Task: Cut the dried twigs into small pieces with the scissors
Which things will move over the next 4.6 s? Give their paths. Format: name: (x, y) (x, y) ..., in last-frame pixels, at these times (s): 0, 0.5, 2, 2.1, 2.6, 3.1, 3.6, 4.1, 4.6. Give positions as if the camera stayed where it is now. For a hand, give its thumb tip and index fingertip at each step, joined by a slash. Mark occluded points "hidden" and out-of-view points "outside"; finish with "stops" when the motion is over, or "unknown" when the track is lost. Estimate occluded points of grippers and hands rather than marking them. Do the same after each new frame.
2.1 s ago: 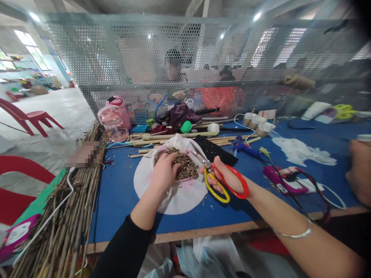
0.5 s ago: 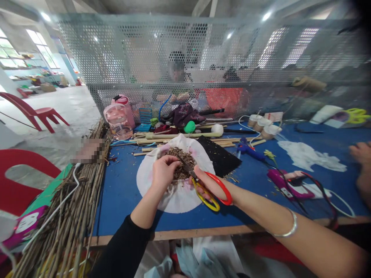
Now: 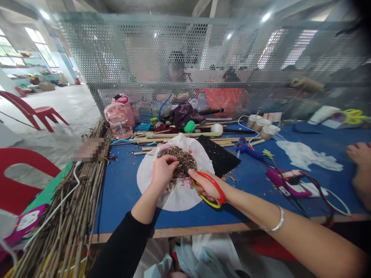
scissors with red and yellow handles: (200, 182) (199, 181) (202, 178) (202, 178) (223, 169) (206, 150) (211, 151) (212, 150) (223, 158)
left hand: (178, 162)/(178, 162) (176, 162)/(178, 161) (179, 163)/(179, 162) (178, 162)/(178, 162) (176, 164)/(178, 161) (180, 161)/(182, 160) (175, 158)/(177, 153) (186, 166)/(186, 156) (184, 159)/(187, 151)
right hand: (190, 169)/(191, 185) (190, 165)/(189, 182) (191, 163)/(191, 182) (192, 165)/(193, 183) (215, 157)/(209, 172) (205, 138)/(195, 150) (209, 141)/(199, 152) (208, 142)/(199, 152) (210, 154)/(216, 155)

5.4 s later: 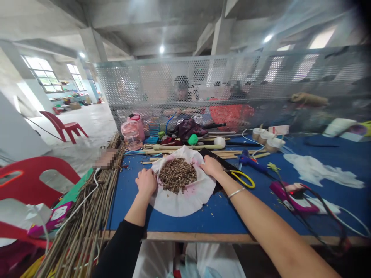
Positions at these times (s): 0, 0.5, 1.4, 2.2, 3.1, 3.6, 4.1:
round white cloth with patterned reverse: (180, 181) (188, 185) (187, 184) (180, 180) (185, 176) (181, 172) (184, 170)
pile of chopped dried twigs: (177, 175) (180, 176) (187, 178) hidden hidden hidden hidden
right hand: (199, 164)/(203, 162) (177, 162)/(180, 165) (191, 162)/(190, 167) (185, 176)/(182, 177) (203, 193)/(192, 189) (186, 176)/(189, 181) (187, 155)/(191, 162)

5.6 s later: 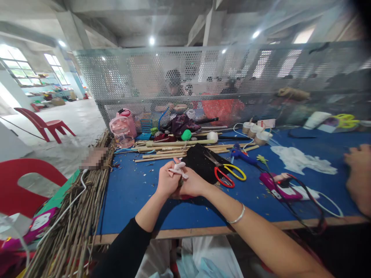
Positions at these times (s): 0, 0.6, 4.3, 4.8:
round white cloth with patterned reverse: (180, 176) (176, 177) (170, 168) (175, 173)
left hand: (181, 171)/(175, 175) (177, 163)/(173, 170) unknown
right hand: (173, 195)/(168, 170) (168, 185)/(165, 179) (175, 173)/(173, 154) (185, 165)/(182, 147)

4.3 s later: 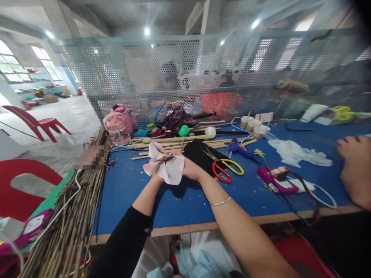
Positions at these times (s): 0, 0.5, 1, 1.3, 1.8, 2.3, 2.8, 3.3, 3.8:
round white cloth with patterned reverse: (167, 164) (172, 171) (176, 162) (175, 171) (175, 178) (176, 185) (174, 181) stops
pile of chopped dried twigs: hidden hidden hidden hidden (178, 166) (179, 175) (171, 174) (171, 170) (171, 170)
right hand: (172, 170)/(170, 151) (183, 162)/(180, 143) (187, 150)/(186, 148) (190, 167)/(186, 155) (190, 174)/(187, 171) (208, 199)/(202, 200) (172, 174)/(164, 169) (187, 150)/(184, 152) (179, 156)/(178, 157)

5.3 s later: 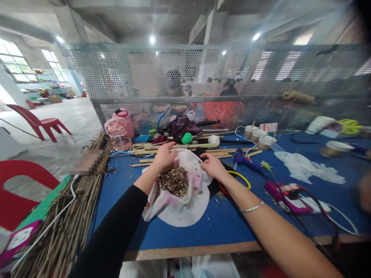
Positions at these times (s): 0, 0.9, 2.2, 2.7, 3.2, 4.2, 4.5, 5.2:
scissors with red and yellow handles: (233, 177) hidden (197, 202) (199, 202) (216, 216) (192, 203) stops
left hand: (176, 150)/(176, 145) (174, 183)/(171, 174) (174, 181)/(176, 177) (173, 178)/(175, 174) (175, 181)/(174, 172) (170, 182)/(173, 183) (172, 185)/(175, 186) (170, 184)/(173, 184)

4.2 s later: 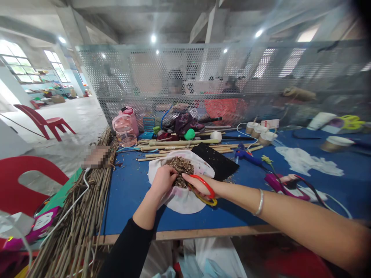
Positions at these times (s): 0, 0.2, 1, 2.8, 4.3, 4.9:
scissors with red and yellow handles: (199, 187) (200, 187) (202, 186) (206, 181) (223, 186) (199, 180)
left hand: (176, 174)/(178, 175) (177, 176)/(181, 178) (175, 176)/(178, 175) (168, 157)/(170, 155) (175, 175)/(173, 162) (174, 175)/(181, 172)

